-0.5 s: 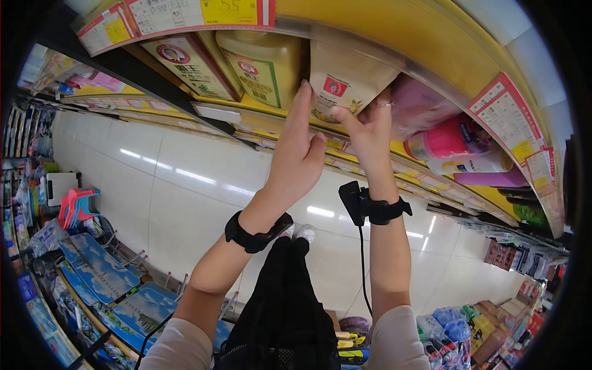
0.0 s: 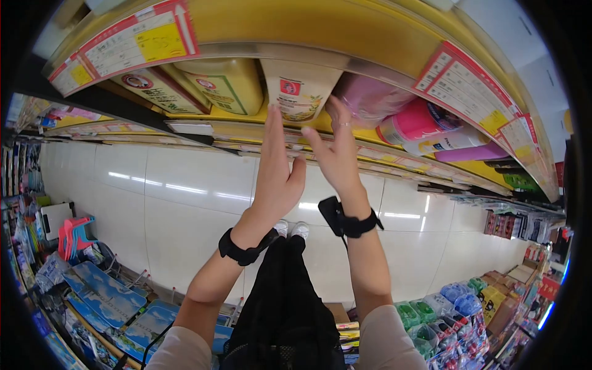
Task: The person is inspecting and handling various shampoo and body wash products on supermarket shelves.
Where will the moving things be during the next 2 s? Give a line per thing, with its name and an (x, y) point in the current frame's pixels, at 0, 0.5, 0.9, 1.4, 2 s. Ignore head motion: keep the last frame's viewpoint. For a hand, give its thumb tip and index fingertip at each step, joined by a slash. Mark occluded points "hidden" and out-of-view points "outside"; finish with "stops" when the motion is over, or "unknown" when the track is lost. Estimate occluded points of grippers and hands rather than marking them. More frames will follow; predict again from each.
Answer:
hot pink bottle with black cap: (416, 121) (416, 121) (416, 121) (420, 128) (406, 156)
left hand: (295, 153)/(278, 105) (353, 182)/(362, 153) (396, 171)/(412, 131) (421, 150)/(424, 103) (415, 171)/(410, 117)
right hand: (307, 127)/(329, 98) (431, 193)/(446, 179) (436, 184)/(455, 165) (432, 144)/(440, 135) (428, 184)/(453, 144)

